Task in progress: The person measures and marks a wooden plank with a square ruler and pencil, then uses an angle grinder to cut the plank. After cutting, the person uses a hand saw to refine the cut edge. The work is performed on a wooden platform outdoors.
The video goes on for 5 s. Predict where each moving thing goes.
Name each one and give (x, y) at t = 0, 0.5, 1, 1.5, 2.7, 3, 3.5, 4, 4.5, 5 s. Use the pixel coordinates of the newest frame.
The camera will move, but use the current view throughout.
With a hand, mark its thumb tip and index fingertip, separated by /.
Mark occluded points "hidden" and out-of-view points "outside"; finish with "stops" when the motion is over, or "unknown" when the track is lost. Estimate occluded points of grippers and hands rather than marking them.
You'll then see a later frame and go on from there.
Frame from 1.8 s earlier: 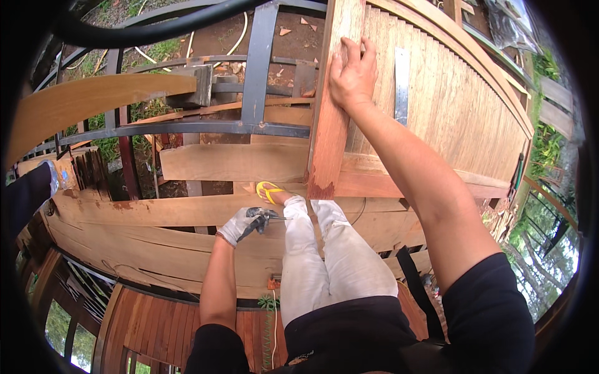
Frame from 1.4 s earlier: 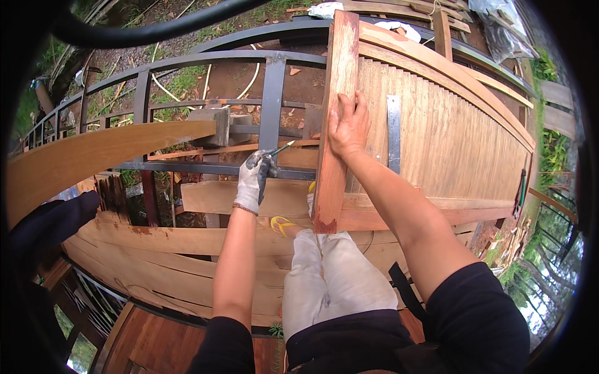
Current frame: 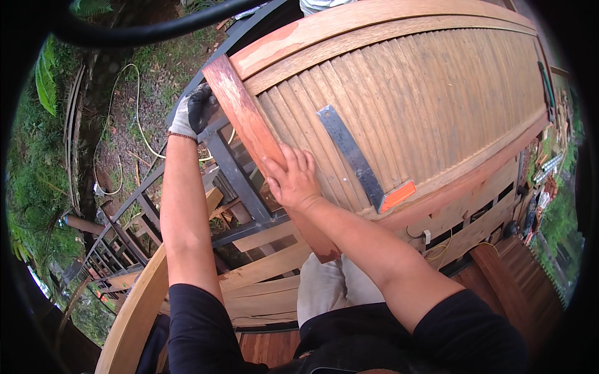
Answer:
reddish wooden plank: (270, 159) (270, 158) (269, 156) (267, 157) (256, 160) (268, 193) (464, 250) (488, 246) (483, 252) (472, 243)
dark pencil: hidden hidden (206, 85) (170, 100) (481, 358) hidden hidden hidden hidden hidden
left hand: (210, 86)/(216, 81) (212, 85)/(219, 79) (197, 86)/(202, 81) (164, 117)/(166, 110) (270, 146)/(235, 145) (275, 182)/(266, 171) (454, 280)/(446, 260) (479, 274)/(468, 264) (477, 270)/(469, 267) (488, 227)/(485, 226)
right hand: (271, 179)/(265, 159) (272, 179)/(267, 159) (273, 179)/(266, 158) (270, 177)/(265, 157) (473, 351)/(482, 348) outside unknown

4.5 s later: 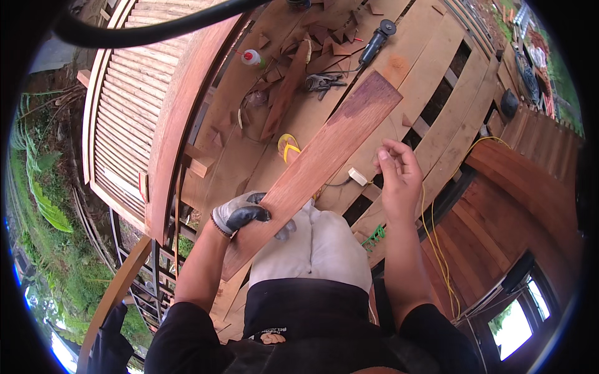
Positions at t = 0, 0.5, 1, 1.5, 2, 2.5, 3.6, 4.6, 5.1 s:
reddish wooden plank: (309, 173) (281, 169) (267, 180) (238, 198) (247, 205) (221, 184) (171, 189) (174, 168) (170, 167)
steel square ruler with orange handle: (129, 190) (129, 190) (129, 190) (129, 190) (129, 190) (129, 190) (105, 117) (169, 149) (162, 150)
left hand: (269, 216)/(291, 211) (274, 132)/(297, 128) (262, 180)/(284, 167) (236, 249)/(258, 232) (225, 266)/(248, 251) (221, 241)/(209, 204) (171, 218)/(155, 196) (184, 174)/(164, 157) (182, 174)/(157, 154)
right hand: (381, 152)/(382, 142) (311, 176)/(312, 164) (300, 216)/(300, 203) (274, 244)/(266, 227) (261, 222)/(261, 212) (222, 190)/(227, 189) (165, 123)/(175, 97) (204, 148)/(204, 146) (200, 145)/(199, 144)

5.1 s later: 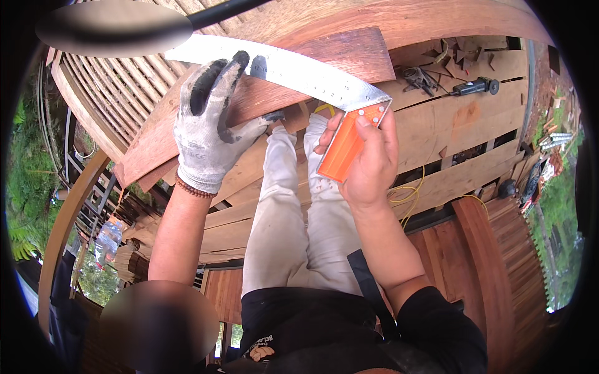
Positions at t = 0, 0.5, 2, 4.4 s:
reddish wooden plank: (255, 98) (257, 95) (261, 90) (235, 94)
steel square ruler with orange handle: (292, 71) (302, 63) (302, 57) (281, 47)
left hand: (263, 118)/(246, 61) (268, 116)/(247, 62) (266, 114)/(254, 64) (273, 109)/(304, 79)
right hand: (364, 115)/(354, 105) (362, 90)/(343, 90) (344, 80)/(339, 78) unknown

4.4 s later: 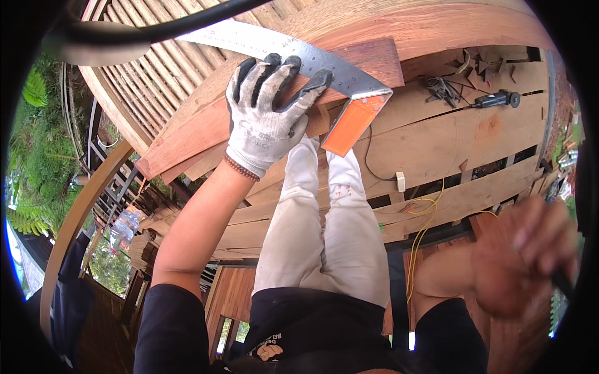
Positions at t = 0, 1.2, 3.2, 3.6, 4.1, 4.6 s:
reddish wooden plank: (257, 98) (253, 97) (248, 105) (242, 92) (245, 84) (423, 158)
dark pencil: (563, 283) (356, 70) hidden hidden hidden hidden
steel square ruler with orange handle: (299, 56) (293, 63) (286, 51) (282, 42) (361, 66) (538, 92)
left hand: (293, 114)/(323, 86) (291, 117)/(320, 89) (284, 99)/(310, 66) (254, 108)/(247, 64) (243, 111)/(230, 63) (404, 190)/(413, 139)

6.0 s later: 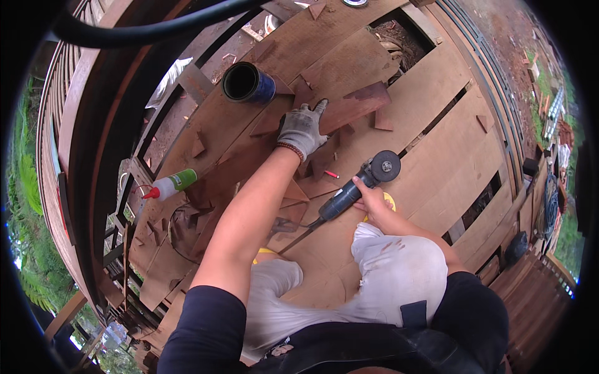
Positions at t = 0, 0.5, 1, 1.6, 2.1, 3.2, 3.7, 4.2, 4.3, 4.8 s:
reddish wooden plank: (299, 123) (283, 125) (273, 127) (260, 123) (260, 123) (267, 121) stops
angle grinder: (358, 187) (351, 171) (369, 175) (384, 140) (385, 137) (403, 138) stops
left hand: (324, 138)/(321, 101) (310, 130)/(316, 99) (294, 128)/(301, 103) (389, 176)/(376, 171) (392, 177)/(381, 166) (306, 112)/(309, 102) stops
right hand: (354, 179)/(357, 190) (361, 171)/(366, 174) (363, 173)/(365, 167) (400, 128)/(380, 132) (394, 119)/(376, 129) (390, 144)/(397, 133) stops

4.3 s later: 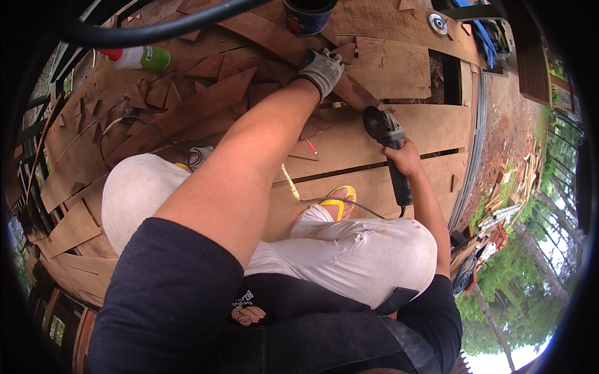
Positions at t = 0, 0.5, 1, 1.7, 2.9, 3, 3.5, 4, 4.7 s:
reddish wooden plank: (293, 50) (293, 50) (293, 51) (293, 49) (291, 50) (292, 51) (293, 49) (280, 89) (255, 70)
angle grinder: (394, 151) (394, 151) (395, 151) (394, 145) (391, 121) (392, 123) (393, 148) (409, 160) (400, 153)
left hand: (330, 71)/(338, 63) (330, 71)/(337, 64) (330, 73)/(337, 64) (331, 72)/(338, 64) (332, 72)/(337, 65) (332, 72)/(338, 65) (332, 73)/(337, 66) (330, 103)/(327, 72) (261, 9)/(218, 8)
right hand: (384, 150)/(392, 145) (384, 150)/(393, 145) (384, 150)/(394, 145) (383, 142)/(392, 139) (380, 116)/(392, 116) (380, 116)/(391, 115) (381, 143)/(391, 138) (402, 157)/(406, 156) (394, 147)/(397, 146)

